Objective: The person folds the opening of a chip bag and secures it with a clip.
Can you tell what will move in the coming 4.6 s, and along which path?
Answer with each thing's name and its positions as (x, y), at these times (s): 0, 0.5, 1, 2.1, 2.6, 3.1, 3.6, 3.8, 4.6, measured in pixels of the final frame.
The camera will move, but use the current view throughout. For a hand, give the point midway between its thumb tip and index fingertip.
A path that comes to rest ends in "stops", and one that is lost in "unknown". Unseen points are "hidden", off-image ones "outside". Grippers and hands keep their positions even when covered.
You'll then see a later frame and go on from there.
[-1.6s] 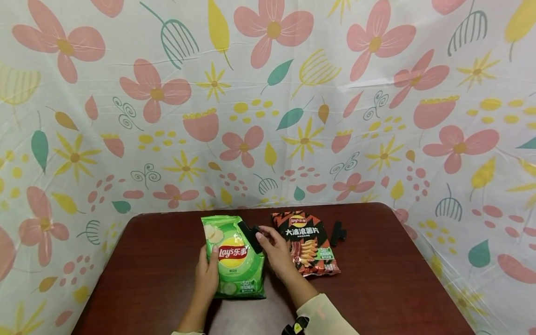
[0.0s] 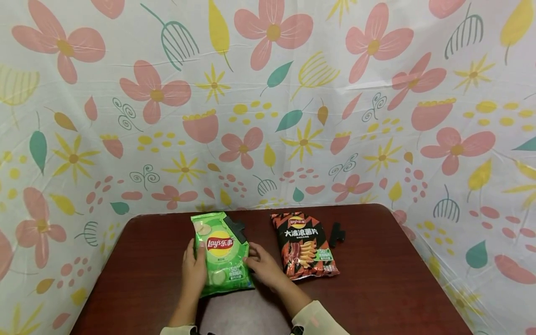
left hand: (205, 240) (210, 244) (213, 245) (213, 245) (212, 244) (215, 242) (221, 239) (223, 239) (238, 242)
right hand: (254, 250) (254, 251) (253, 254) (254, 254) (255, 253) (259, 249) (265, 244) (267, 242) (282, 235)

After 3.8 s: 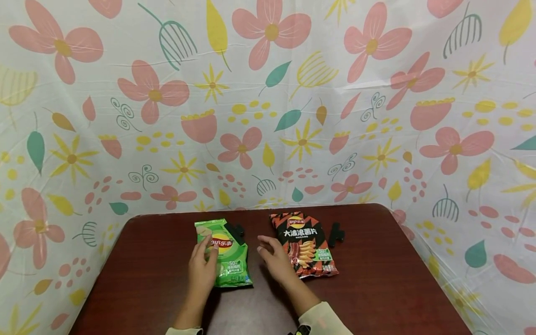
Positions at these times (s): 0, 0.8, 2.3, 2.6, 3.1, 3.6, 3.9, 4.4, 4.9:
left hand: (222, 239) (237, 242) (258, 247) (262, 249) (269, 253) (273, 253) (278, 255) (287, 261) (287, 262)
right hand: (266, 242) (281, 235) (314, 231) (321, 232) (326, 234) stops

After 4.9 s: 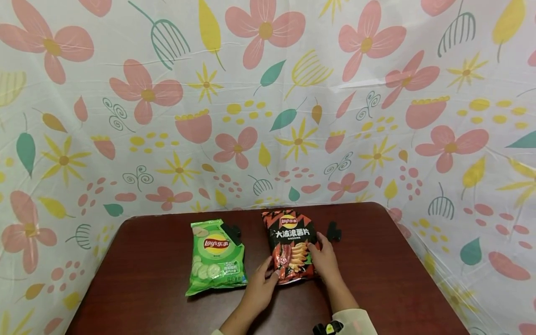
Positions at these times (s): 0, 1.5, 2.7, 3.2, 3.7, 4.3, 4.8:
red and black chip bag: (292, 246) (290, 243) (286, 246) (284, 247) (280, 248) (275, 258) (272, 268)
left hand: (284, 262) (280, 262) (272, 257) (259, 240) (251, 227) (256, 222) (260, 223)
right hand: (323, 237) (324, 232) (322, 231) (320, 231) (315, 231) (307, 235) (299, 241)

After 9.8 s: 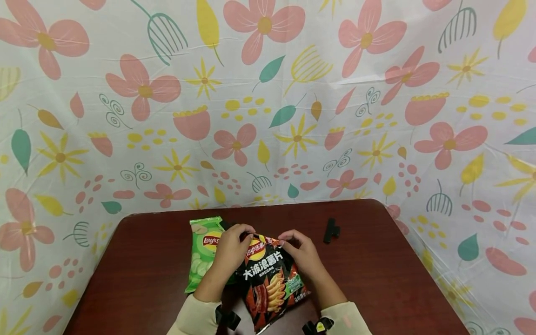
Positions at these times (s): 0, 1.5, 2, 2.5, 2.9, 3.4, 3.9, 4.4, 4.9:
right hand: (288, 240) (294, 232) (303, 230) (312, 229) (320, 228) (333, 226) (343, 226) (349, 228) (350, 230)

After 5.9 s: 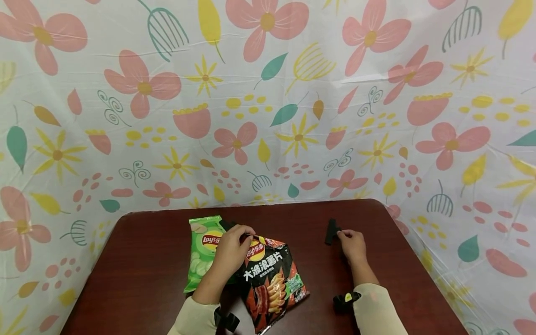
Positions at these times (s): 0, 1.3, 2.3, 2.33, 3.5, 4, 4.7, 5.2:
black bag clip: (332, 232) (336, 232) (334, 230) (334, 230) (324, 229) (320, 230) (313, 233) (307, 236)
right hand: (348, 232) (353, 227) (349, 223) (348, 223) (338, 223) (333, 223) (325, 225) (318, 228)

